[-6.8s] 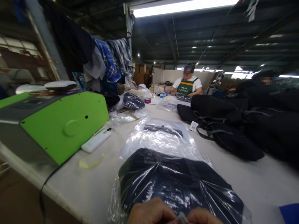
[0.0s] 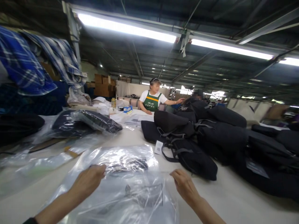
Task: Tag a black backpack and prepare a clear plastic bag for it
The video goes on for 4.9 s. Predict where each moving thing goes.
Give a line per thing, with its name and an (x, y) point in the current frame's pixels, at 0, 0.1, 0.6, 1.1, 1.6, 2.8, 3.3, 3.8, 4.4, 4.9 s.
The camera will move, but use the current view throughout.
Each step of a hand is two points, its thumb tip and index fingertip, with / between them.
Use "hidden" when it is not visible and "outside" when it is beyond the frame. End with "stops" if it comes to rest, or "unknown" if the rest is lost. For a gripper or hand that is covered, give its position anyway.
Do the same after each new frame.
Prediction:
clear plastic bag: (124, 199) (124, 195) (118, 182) (109, 218) stops
black backpack with gray handles: (194, 159) (194, 159) (194, 158) (219, 158) outside hidden hidden hidden outside hidden
left hand: (99, 181)/(102, 181) (101, 171)/(106, 165) (127, 208)/(128, 189) (124, 204)/(125, 189) outside unknown
right hand: (176, 176)/(169, 176) (178, 172)/(170, 170) (193, 163)/(190, 156) (236, 145)/(241, 142) unknown

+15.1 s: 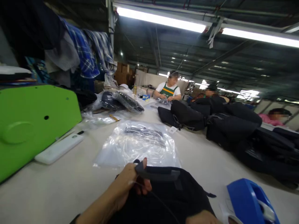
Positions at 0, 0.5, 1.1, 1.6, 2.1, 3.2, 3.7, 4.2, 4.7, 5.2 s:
black backpack with gray handles: (164, 199) (154, 196) (155, 201) (153, 198) (154, 196) (158, 201) stops
black and white hang tag: outside (182, 209) (167, 210) (160, 202) (152, 204) (167, 187) (167, 184) (164, 182) (161, 181) (151, 183)
left hand: (147, 156)/(148, 188) (149, 149)/(146, 167) (154, 156)/(150, 173) (145, 148)/(130, 178) (129, 186)/(144, 187) (149, 176)/(148, 180) (152, 179)/(149, 183) (152, 183)/(147, 187) (150, 184)/(147, 182) (144, 178)/(148, 176)

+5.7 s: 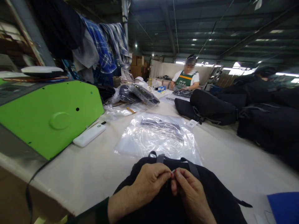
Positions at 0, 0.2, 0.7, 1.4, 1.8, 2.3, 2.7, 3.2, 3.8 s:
left hand: (169, 173)/(173, 178) (167, 176)/(170, 183) (167, 177)/(168, 184) (166, 177)/(167, 188) (166, 177)/(167, 188) (165, 177)/(167, 183) (165, 176)/(166, 183) (166, 177)/(165, 185) (157, 176)/(163, 178)
right hand: (176, 169)/(172, 177) (176, 170)/(171, 177) (174, 170)/(171, 179) (173, 171)/(170, 180) (173, 170)/(171, 180) (172, 171)/(170, 181) (171, 172)/(169, 182) (168, 172)/(169, 182) (172, 189)/(174, 173)

